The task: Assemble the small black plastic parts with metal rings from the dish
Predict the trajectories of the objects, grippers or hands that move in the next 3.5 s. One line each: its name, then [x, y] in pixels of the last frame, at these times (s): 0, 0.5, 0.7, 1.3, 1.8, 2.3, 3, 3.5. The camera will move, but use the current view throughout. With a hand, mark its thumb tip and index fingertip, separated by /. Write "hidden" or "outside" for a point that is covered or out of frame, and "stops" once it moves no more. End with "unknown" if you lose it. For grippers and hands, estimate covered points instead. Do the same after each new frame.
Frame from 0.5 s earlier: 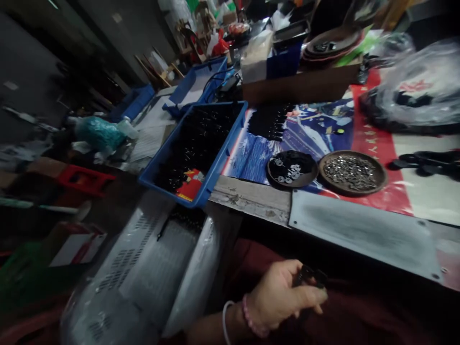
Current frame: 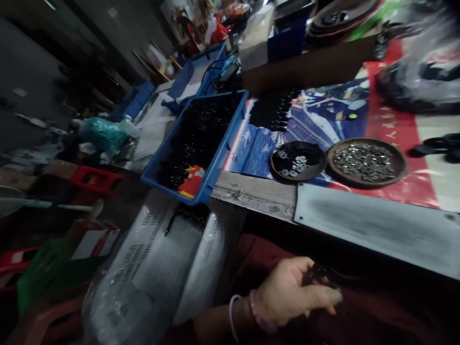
black plastic arm piece: [323, 277] [297, 255] [296, 261] [303, 264] [311, 265] [312, 265] [289, 252] [286, 248]
left hand: [339, 295]/[326, 283] [316, 269]/[304, 264] [320, 277]/[308, 272] [327, 280]/[312, 275] [313, 261]/[311, 267] [325, 271]/[314, 271] [295, 242]/[291, 245] [288, 235]/[287, 238]

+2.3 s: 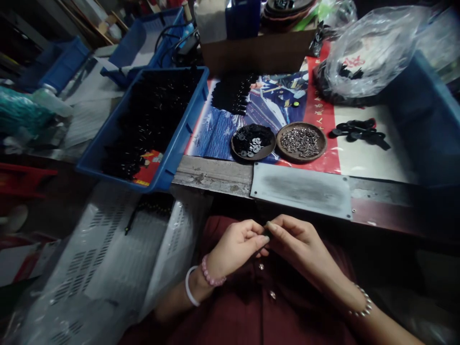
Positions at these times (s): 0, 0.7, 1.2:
black plastic arm piece: [264, 233] [247, 226] [244, 223]
left hand: [273, 235]/[266, 238] [251, 216]/[249, 220] [245, 211]/[245, 214]
right hand: [269, 225]/[272, 240] [261, 235]/[256, 224] [247, 245]/[250, 232]

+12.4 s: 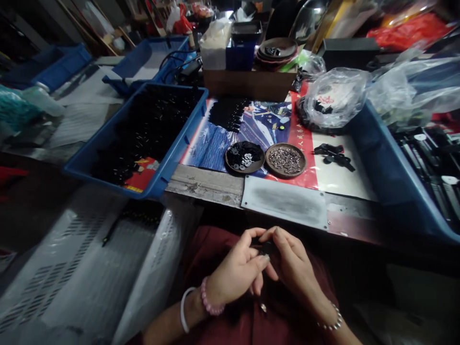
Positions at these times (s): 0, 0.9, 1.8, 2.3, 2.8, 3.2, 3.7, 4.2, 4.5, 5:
black plastic arm piece: [264, 249] [256, 237] [251, 226] [245, 216] [247, 216] [247, 218] [247, 217] [256, 219] [262, 222] [266, 233]
left hand: [271, 253]/[268, 236] [259, 242]/[259, 232] [253, 230]/[255, 223] [247, 219]/[249, 212] [250, 219]/[252, 212] [251, 221]/[253, 215] [249, 220]/[250, 210] [252, 228]/[261, 212] [256, 235]/[267, 215] [270, 242]/[272, 226]

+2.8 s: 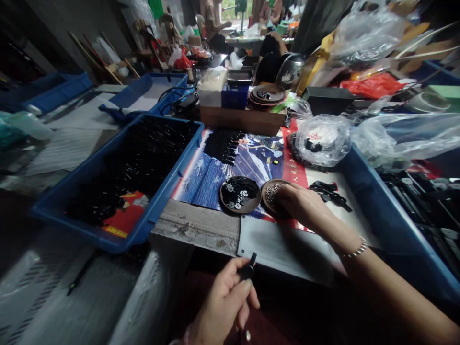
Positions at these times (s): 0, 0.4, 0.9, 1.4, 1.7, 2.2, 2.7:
black plastic arm piece: [247, 271] [248, 275] [247, 271] [259, 280] [265, 285] [271, 302] [266, 306]
left hand: [251, 277]/[252, 263] [252, 282]/[254, 268] [250, 278]/[250, 261] [254, 290]/[263, 266] [259, 301]/[270, 272] [276, 314]/[277, 287] [272, 313]/[275, 312]
right hand: [283, 199]/[277, 197] [282, 193]/[282, 196] [274, 269]/[275, 273] [271, 292]/[266, 296] [268, 295]/[276, 294] [280, 284]/[275, 290] [271, 295]/[275, 311]

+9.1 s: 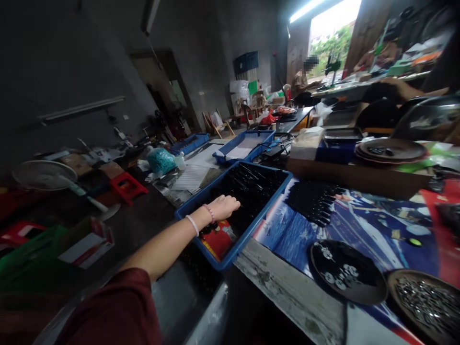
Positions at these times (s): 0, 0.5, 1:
left hand: [236, 214]/[236, 210] [237, 210]/[235, 208] [302, 333]/[306, 331]

